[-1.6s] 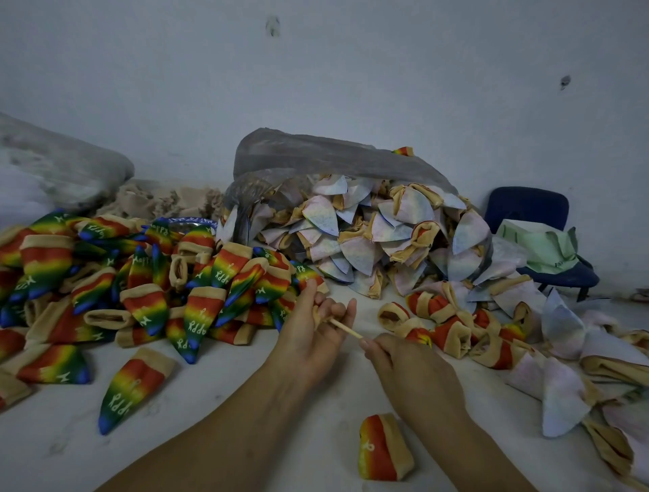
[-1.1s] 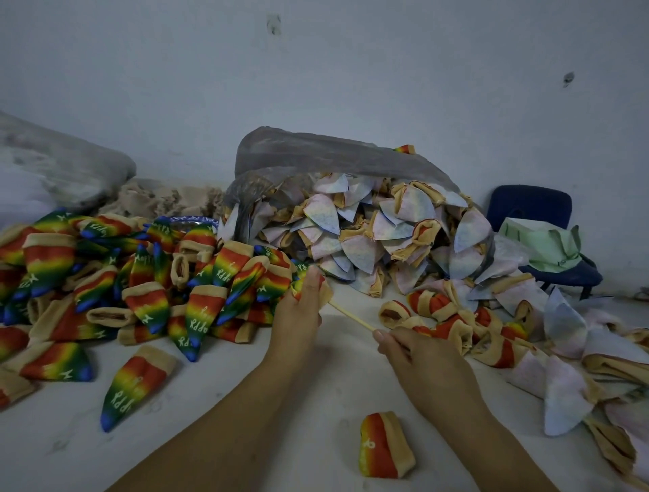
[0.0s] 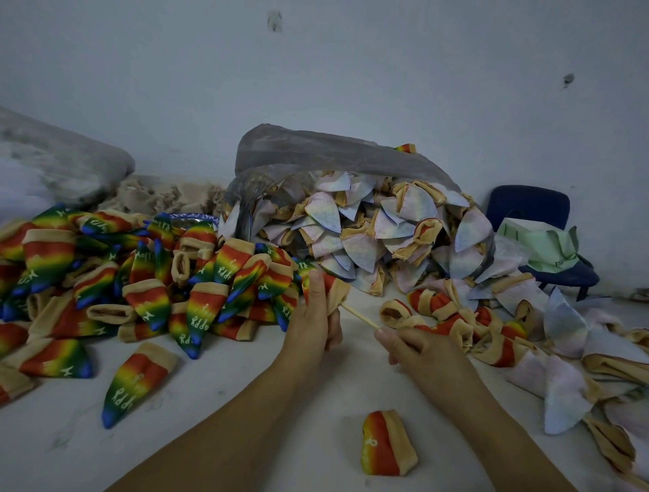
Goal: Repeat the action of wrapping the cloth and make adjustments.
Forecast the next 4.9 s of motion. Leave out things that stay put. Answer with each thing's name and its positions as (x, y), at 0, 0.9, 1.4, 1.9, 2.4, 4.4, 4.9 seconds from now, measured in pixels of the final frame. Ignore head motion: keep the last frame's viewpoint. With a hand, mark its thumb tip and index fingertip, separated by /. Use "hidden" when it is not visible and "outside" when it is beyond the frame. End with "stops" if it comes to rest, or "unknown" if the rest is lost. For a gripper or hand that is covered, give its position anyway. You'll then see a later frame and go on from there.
wooden stick: (360, 318) (367, 319) (372, 324) (362, 315) (364, 322) (374, 324) (372, 328)
rainbow cloth cone: (322, 287) (335, 290) (330, 293) (336, 284) (332, 299) (345, 293) (324, 295)
left hand: (318, 271)/(331, 330) (366, 282)/(361, 333) (343, 278)/(332, 354) (347, 277)/(377, 322) (334, 291)/(335, 268) (355, 285)/(358, 314) (348, 284)/(348, 325)
right hand: (384, 330)/(391, 364) (376, 324)/(387, 365) (392, 338)/(420, 361) (367, 321)/(381, 365) (378, 327)/(395, 371) (379, 326)/(378, 358) (383, 335)/(378, 348)

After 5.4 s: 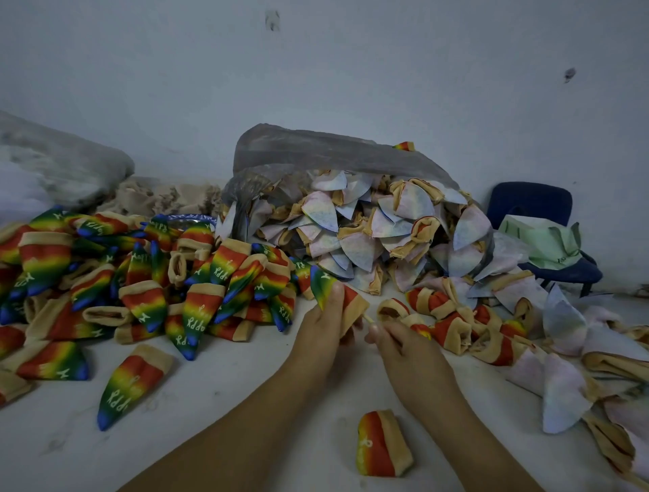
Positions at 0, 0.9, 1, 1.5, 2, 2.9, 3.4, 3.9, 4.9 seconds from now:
wooden stick: (369, 321) (378, 324) (369, 326) (378, 316) (372, 306) (394, 321) (392, 319) (403, 290) (411, 295)
rainbow cloth cone: (337, 296) (347, 288) (345, 291) (332, 286) (328, 278) (353, 294) (355, 295) (219, 271) (200, 280)
left hand: (335, 279)/(364, 318) (330, 280)/(347, 295) (336, 283)/(341, 295) (324, 285)/(327, 293) (326, 285)/(337, 281) (345, 293)/(353, 301) (357, 308)/(365, 309) (354, 290)/(361, 282) (407, 311)/(413, 310)
right hand: (375, 323)/(367, 338) (383, 329)/(370, 335) (376, 333)/(366, 341) (384, 327)/(385, 345) (384, 321)/(386, 351) (397, 324)/(400, 344) (392, 322)/(392, 339) (420, 317)/(422, 341) (427, 319)/(420, 321)

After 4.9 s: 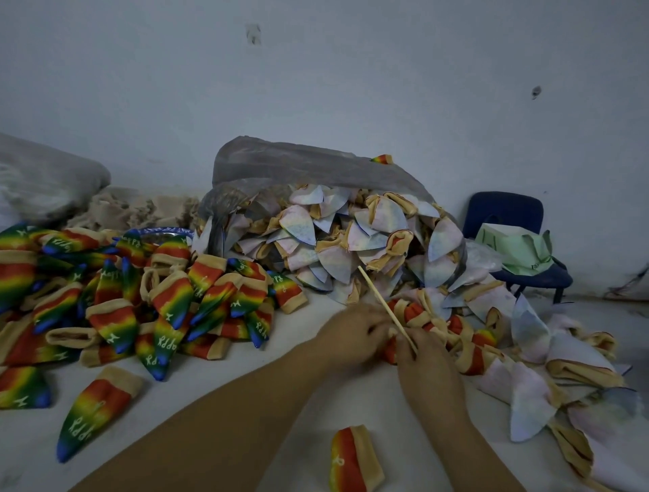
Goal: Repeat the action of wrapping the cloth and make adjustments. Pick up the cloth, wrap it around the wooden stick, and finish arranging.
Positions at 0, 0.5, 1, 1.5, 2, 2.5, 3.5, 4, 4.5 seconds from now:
wooden stick: (386, 307) (395, 305) (413, 293) (405, 281) (388, 276) (373, 280) (396, 268) (392, 268) (395, 278)
rainbow cloth cone with pale lining: (335, 259) (337, 256) (329, 265) (377, 335) (368, 324) (356, 334) (362, 329) (365, 335) (353, 323)
pale inside-out cloth cone: hidden hidden (359, 267) (335, 423) stops
rolled red and tan cloth: (373, 333) (349, 341) stops
left hand: (383, 323)/(389, 322) (365, 275)/(362, 277) (319, 265)/(323, 269) (367, 341)/(384, 322) (366, 334)/(365, 312) (341, 322)/(356, 317) (354, 309)/(368, 318) (359, 319)/(376, 326) (341, 311)/(366, 318)
right hand: (402, 332)/(396, 334) (406, 329)/(401, 335) (416, 319)/(410, 338) (377, 317)/(373, 304) (371, 315)/(362, 326) (369, 320)/(376, 341) (379, 316)/(360, 327) (384, 307)/(372, 336) (369, 314)/(360, 319)

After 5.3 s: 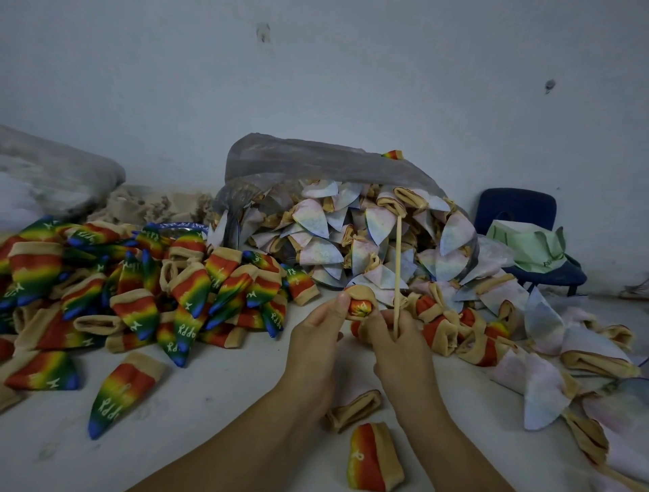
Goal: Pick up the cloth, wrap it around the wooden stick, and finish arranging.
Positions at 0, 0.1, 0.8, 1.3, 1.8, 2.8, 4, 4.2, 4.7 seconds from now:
wooden stick: (398, 276) (396, 279) (411, 280) (412, 271) (369, 275) (420, 303) (359, 295) (325, 327) (332, 338)
rainbow cloth cone with pale lining: (360, 303) (362, 304) (363, 306) (358, 311) (362, 325) (362, 313) (304, 313) (283, 309) (302, 321)
left hand: (342, 291)/(353, 289) (346, 293)/(357, 291) (336, 293)/(343, 288) (375, 314)/(374, 284) (362, 335)/(384, 275) (338, 292)/(351, 302) (293, 289)/(315, 289) (269, 280)/(297, 288) (317, 294)/(321, 301)
right hand: (371, 312)/(370, 323) (372, 315)/(369, 328) (382, 314)/(376, 319) (386, 302)/(380, 314) (372, 316)/(367, 313) (388, 310)/(384, 309) (381, 317)/(370, 354) (363, 342)/(367, 365) (353, 341)/(372, 370)

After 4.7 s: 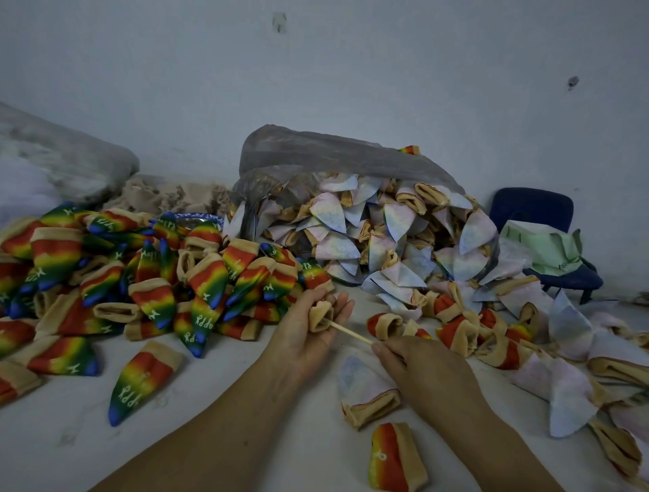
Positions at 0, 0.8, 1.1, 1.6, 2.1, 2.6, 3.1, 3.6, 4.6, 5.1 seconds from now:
wooden stick: (352, 334) (365, 322) (358, 323) (357, 322) (366, 326) (359, 322) (362, 327) (365, 323) (389, 314) (381, 318)
rainbow cloth cone with pale lining: (320, 315) (310, 283) (307, 285) (308, 297) (317, 297) (326, 297) (336, 296) (326, 296) (347, 290) (330, 293)
left hand: (336, 289)/(341, 296) (337, 268)/(326, 303) (334, 278)/(333, 310) (342, 284)/(333, 320) (343, 296)/(341, 317) (316, 272)/(339, 314) (335, 281)/(356, 318) (316, 284)/(352, 306) (348, 291)/(360, 295) (342, 305)/(346, 292)
right hand: (373, 338)/(393, 369) (392, 332)/(378, 332) (375, 334)/(368, 344) (370, 330)/(368, 345) (377, 329)/(381, 348) (375, 327)/(377, 346) (363, 325)/(358, 338) (379, 326)/(374, 334) (395, 322)/(384, 319) (400, 328)/(388, 323)

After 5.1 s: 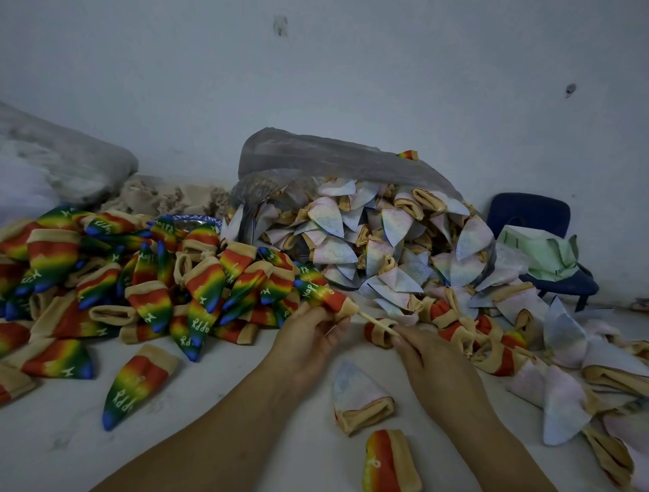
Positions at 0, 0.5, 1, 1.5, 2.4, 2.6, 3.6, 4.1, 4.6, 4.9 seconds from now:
wooden stick: (377, 324) (377, 329) (384, 314) (381, 337) (380, 312) (392, 307) (376, 311) (372, 323) (384, 329) (378, 326)
rainbow cloth cone with pale lining: (327, 297) (338, 319) (341, 293) (343, 295) (326, 292) (336, 290) (313, 287) (319, 291) (338, 306) (337, 297)
left hand: (339, 310)/(343, 297) (348, 295)/(360, 295) (349, 298)/(359, 305) (352, 301)/(344, 290) (317, 279)/(333, 316) (344, 286)/(347, 317) (317, 275)/(328, 294) (336, 288)/(337, 290) (352, 291)/(351, 333) (349, 288)/(354, 328)
right hand: (396, 333)/(385, 328) (386, 333)/(375, 326) (401, 333)/(386, 313) (378, 340)/(371, 341) (401, 326)/(395, 330) (408, 320)/(401, 325) (403, 333)/(399, 350) (393, 339)/(387, 355) (398, 336)/(387, 346) (383, 333)/(378, 351)

